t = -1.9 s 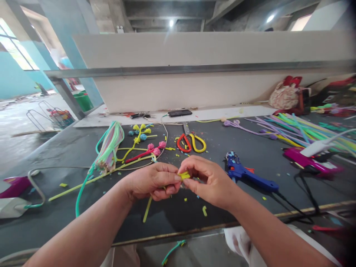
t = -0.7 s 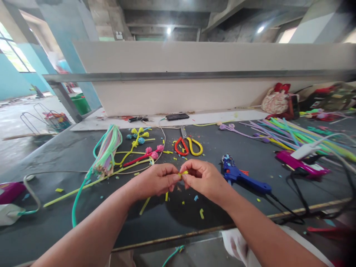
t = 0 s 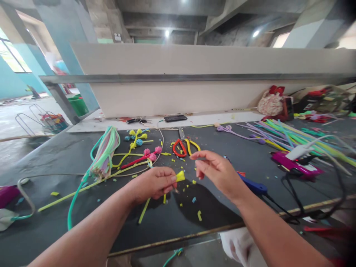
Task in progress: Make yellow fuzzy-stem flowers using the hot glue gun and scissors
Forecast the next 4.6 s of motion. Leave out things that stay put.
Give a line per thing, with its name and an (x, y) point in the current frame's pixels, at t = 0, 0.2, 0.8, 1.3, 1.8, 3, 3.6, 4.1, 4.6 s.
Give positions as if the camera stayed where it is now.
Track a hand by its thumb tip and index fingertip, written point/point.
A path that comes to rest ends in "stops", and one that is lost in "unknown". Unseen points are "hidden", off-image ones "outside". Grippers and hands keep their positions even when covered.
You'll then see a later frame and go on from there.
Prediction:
yellow fuzzy-stem flower: (180, 177) (176, 171) (175, 167) (175, 163) (175, 163) (177, 166) (176, 166) (171, 160) (168, 159)
blue hot glue gun: (247, 182) (247, 182) (242, 169) (203, 188) (204, 189) (209, 195) (209, 195) (234, 170) (234, 175)
left hand: (182, 176)/(176, 187) (178, 172)/(171, 182) (176, 168)/(171, 178) (176, 165)/(172, 175) (175, 165)/(171, 176) (177, 167)/(173, 177) (177, 168)/(173, 177) (171, 162)/(169, 171) (169, 160)/(168, 169)
right hand: (195, 165)/(191, 159) (224, 154)/(220, 152) (247, 180)/(241, 172) (211, 201)/(211, 201) (211, 202)/(210, 202) (213, 199)/(207, 197) (211, 194)/(211, 198) (241, 180)/(236, 170) (169, 196)/(162, 201)

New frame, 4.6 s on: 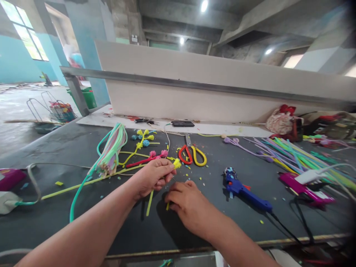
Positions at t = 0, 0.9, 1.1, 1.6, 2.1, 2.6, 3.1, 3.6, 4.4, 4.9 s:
yellow fuzzy-stem flower: (176, 164) (184, 175) (185, 175) (183, 175) (184, 178) (184, 179) (186, 178) (189, 183) (191, 183) (192, 184)
short yellow fuzzy-stem piece: (168, 205) (186, 180) (186, 179) (188, 178) hidden hidden hidden hidden hidden hidden
left hand: (177, 165)/(175, 174) (185, 176)/(177, 186) (185, 177)/(177, 187) (184, 177)/(176, 186) (182, 182)/(177, 190) (182, 182)/(178, 191) (185, 180)/(177, 191) (190, 184)/(179, 196) (190, 183)/(182, 194) (192, 183)/(190, 185)
right hand: (172, 202)/(165, 207) (190, 179)/(191, 184) (189, 179)/(190, 183) (192, 177)/(193, 182) (189, 179)/(190, 184) (191, 179)/(190, 186) (193, 178)/(189, 170) (189, 184)/(189, 182) (190, 188)/(187, 184) (194, 181)/(195, 178)

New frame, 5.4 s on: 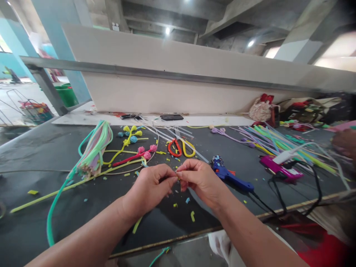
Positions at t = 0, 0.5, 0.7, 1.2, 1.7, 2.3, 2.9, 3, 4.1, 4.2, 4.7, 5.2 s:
yellow fuzzy-stem flower: (177, 177) (180, 169) (180, 174) (178, 175) (175, 178) (176, 179) (181, 178) (180, 178) (180, 177) (181, 177) (179, 172) (179, 173)
left hand: (176, 180)/(176, 185) (181, 171)/(173, 174) (182, 175)/(175, 177) (182, 181)/(179, 173) (177, 180)/(174, 193) (179, 182)/(173, 193) (180, 180)/(179, 191) (180, 181)/(180, 191) (179, 177)/(180, 191) (179, 178)/(179, 190) (177, 173)/(176, 185) (179, 174)/(179, 185)
right hand: (174, 173)/(179, 173) (179, 178)/(177, 161) (179, 177)/(178, 173) (182, 175)/(182, 172) (180, 179)/(179, 177) (177, 178)/(177, 175) (184, 179)/(179, 175) (182, 179)/(180, 175) (181, 184)/(178, 175) (180, 183)/(177, 173) (181, 176)/(186, 172) (180, 176)/(181, 179)

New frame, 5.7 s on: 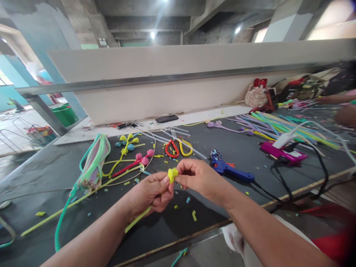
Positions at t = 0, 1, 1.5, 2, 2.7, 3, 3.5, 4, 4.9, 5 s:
yellow fuzzy-stem flower: (172, 174) (160, 165) (162, 164) (165, 166) (165, 167) (163, 165) (163, 166) (172, 173) stops
blue hot glue gun: (225, 168) (225, 166) (220, 185) (206, 195) (204, 196) (215, 181) (227, 173) (233, 178) stops
left hand: (171, 177)/(170, 190) (160, 169)/(158, 181) (161, 169)/(158, 179) (162, 169)/(161, 180) (162, 170)/(160, 180) (161, 168)/(158, 180) (161, 169)/(159, 181) (168, 174)/(166, 187) (171, 175)/(174, 189) (171, 175)/(174, 189)
right hand: (171, 179)/(178, 179) (240, 174)/(230, 162) (208, 193)/(206, 187) (202, 191)/(202, 196) (203, 195)/(200, 196) (208, 184)/(205, 182) (239, 181)/(229, 164) (178, 179)/(176, 180) (182, 174)/(182, 179) (181, 174)/(182, 180)

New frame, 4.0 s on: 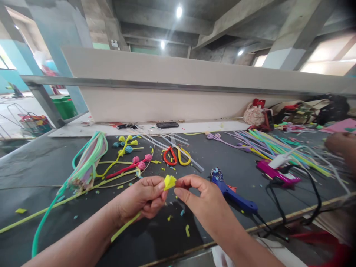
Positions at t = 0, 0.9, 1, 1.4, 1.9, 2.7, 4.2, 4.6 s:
yellow fuzzy-stem flower: (170, 182) (171, 184) (171, 184) (171, 185) (172, 187) (174, 193) stops
left hand: (166, 183)/(163, 197) (169, 184)/(170, 200) (169, 184)/(171, 199) (169, 185)/(170, 200) (167, 187)/(164, 206) (173, 188)/(173, 203) (179, 197)/(177, 212) (178, 196)/(176, 212)
right hand: (176, 190)/(173, 190) (181, 184)/(179, 190) (180, 184)/(179, 191) (179, 185)/(176, 193) (176, 195)/(176, 169) (176, 192)/(178, 189) (181, 201)/(176, 191) (175, 197)/(175, 192)

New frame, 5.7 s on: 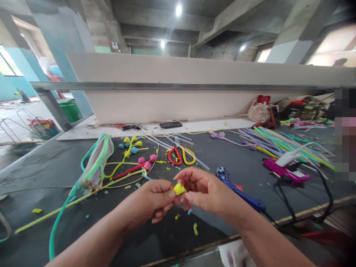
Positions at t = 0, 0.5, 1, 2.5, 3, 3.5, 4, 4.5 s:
yellow fuzzy-stem flower: (179, 189) (179, 188) (176, 187) (183, 176) (180, 184) (179, 193) (181, 201) (182, 201)
left hand: (180, 192)/(176, 204) (174, 191)/(170, 203) (173, 189)/(168, 201) (183, 180)/(174, 194) (183, 186)/(179, 197) (185, 193)/(179, 202) (184, 195)/(183, 210) (185, 200)/(184, 213)
right hand: (183, 200)/(177, 182) (182, 197)/(175, 186) (178, 189)/(179, 188) (185, 183)/(182, 172) (182, 188)/(182, 185) (181, 195)/(182, 190) (183, 201)/(183, 197) (182, 203)/(183, 198)

